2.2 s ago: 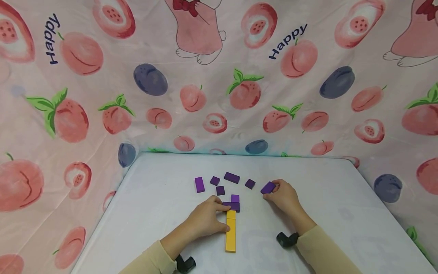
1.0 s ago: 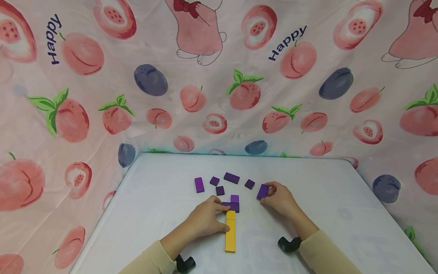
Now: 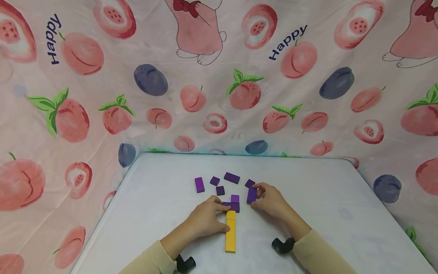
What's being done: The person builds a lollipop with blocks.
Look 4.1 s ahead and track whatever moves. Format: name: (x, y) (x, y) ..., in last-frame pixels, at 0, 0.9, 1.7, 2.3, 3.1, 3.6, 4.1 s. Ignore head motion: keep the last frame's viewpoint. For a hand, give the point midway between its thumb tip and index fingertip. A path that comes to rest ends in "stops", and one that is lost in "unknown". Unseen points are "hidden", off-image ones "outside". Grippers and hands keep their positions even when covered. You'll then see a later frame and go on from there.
dark purple rectangular block: (252, 196) (245, 196) stops
right hand: (253, 195) (245, 196) stops

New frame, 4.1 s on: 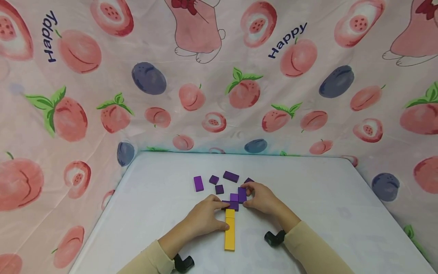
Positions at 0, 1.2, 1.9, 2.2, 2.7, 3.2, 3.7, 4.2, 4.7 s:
left hand: (231, 215) (224, 202) (221, 192) (222, 191) (220, 189) (220, 189) (221, 188) (222, 190) (224, 192)

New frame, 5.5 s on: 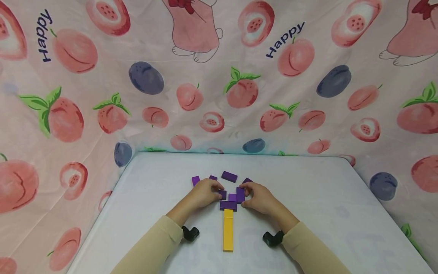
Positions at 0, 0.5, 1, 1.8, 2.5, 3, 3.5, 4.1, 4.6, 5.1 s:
left hand: (224, 193) (224, 194) (224, 194) (225, 195) (225, 195) (225, 194) (222, 191) (216, 187) (209, 184) (202, 182)

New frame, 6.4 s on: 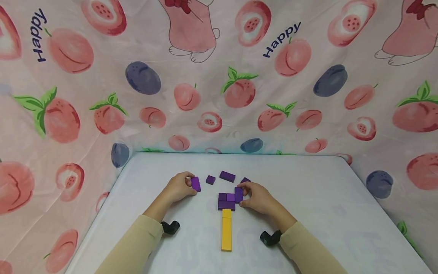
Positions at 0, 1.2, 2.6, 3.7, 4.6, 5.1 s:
bright purple rectangular block: (196, 184) (203, 188) (212, 193) stops
left hand: (197, 184) (205, 188) (214, 194) stops

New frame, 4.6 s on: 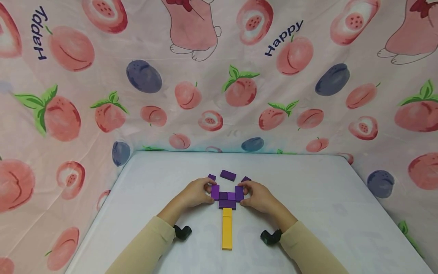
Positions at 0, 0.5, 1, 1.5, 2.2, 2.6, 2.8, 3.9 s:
left hand: (217, 193) (217, 193) (217, 194) (214, 191) (210, 185) (210, 182) (211, 180) (213, 180)

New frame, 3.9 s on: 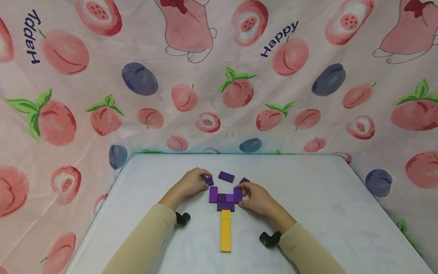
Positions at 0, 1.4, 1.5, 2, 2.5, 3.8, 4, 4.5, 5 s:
dark purple square block: (209, 181) (214, 179) (216, 180) (220, 183) (222, 186) (222, 190) stops
left hand: (211, 182) (217, 179) (218, 180) (223, 183) (224, 185) stops

